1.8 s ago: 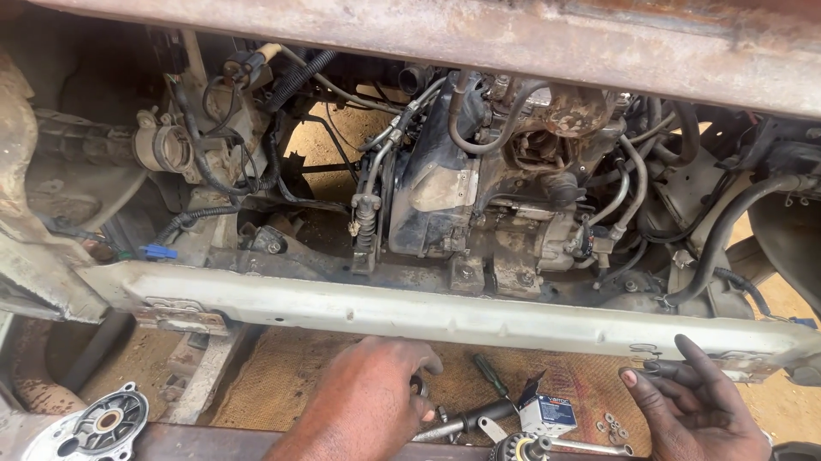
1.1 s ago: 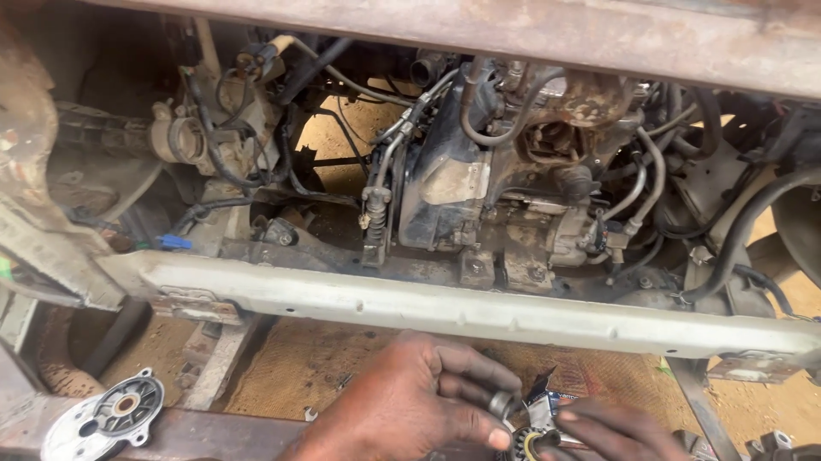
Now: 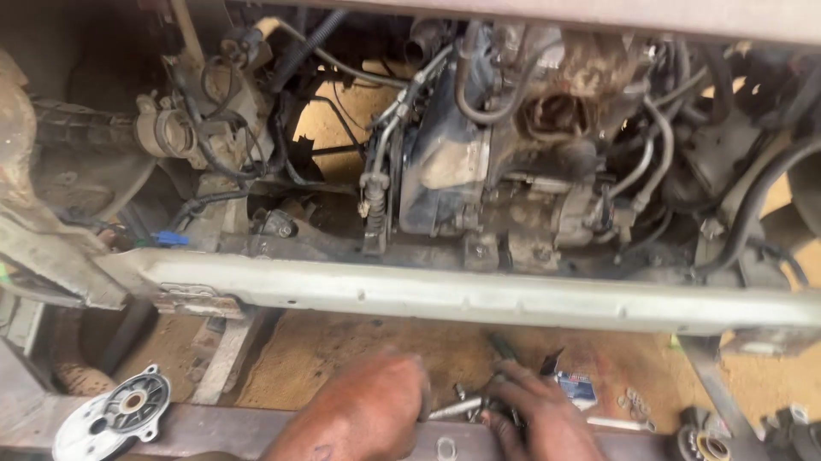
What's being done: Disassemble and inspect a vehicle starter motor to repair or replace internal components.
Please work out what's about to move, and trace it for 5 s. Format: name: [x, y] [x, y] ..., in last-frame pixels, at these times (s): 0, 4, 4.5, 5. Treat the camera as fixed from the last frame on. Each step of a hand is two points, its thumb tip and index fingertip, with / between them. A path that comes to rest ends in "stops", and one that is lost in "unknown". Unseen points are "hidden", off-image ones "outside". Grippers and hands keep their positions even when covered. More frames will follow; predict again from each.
left hand: [414, 397]/[414, 401] outside/[606, 353] [554, 441]/[592, 338] [502, 417]/[560, 318]

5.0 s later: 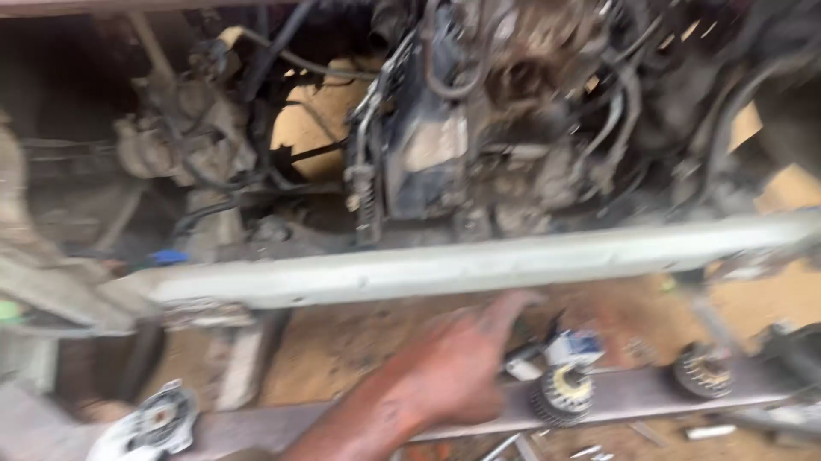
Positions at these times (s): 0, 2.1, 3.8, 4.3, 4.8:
left hand: [487, 395]/[524, 296] outside unknown
right hand: outside/[645, 358] [661, 438]/[669, 429] unknown

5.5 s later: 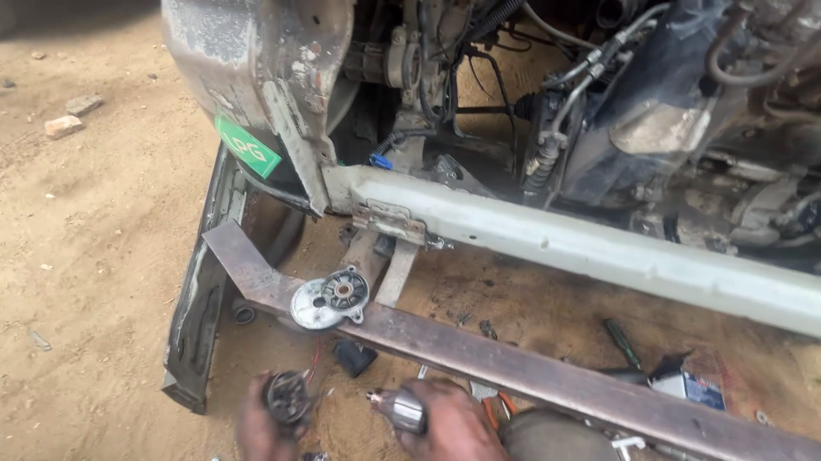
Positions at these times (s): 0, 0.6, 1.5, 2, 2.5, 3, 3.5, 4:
black starter motor housing with brush holder: [287, 397] [311, 431] outside outside outside [816, 400] [660, 302] [702, 370]
starter motor armature: [402, 410] [392, 394] [390, 424] hidden hidden hidden hidden hidden
long steel through bolt: hidden hidden hidden outside outside [755, 356] [725, 400] [706, 429]
left hand: [269, 374]/[295, 374] [292, 401]/[321, 404] unknown
right hand: [408, 440]/[404, 390] [395, 419]/[400, 377] [533, 437]/[529, 425] outside outside [796, 415]/[746, 421] unknown

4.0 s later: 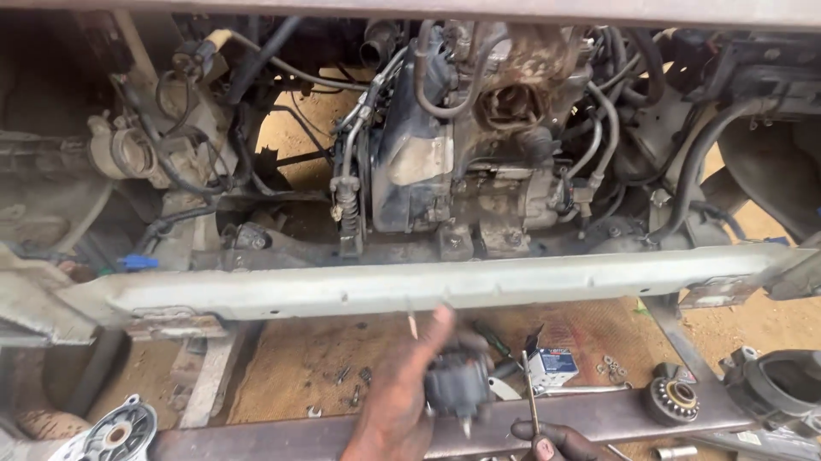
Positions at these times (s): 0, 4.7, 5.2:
black starter motor housing with brush holder: [455, 382] [430, 423] [432, 409]
left hand: [435, 313]/[475, 354] outside/[436, 369] [439, 458]/[441, 366]

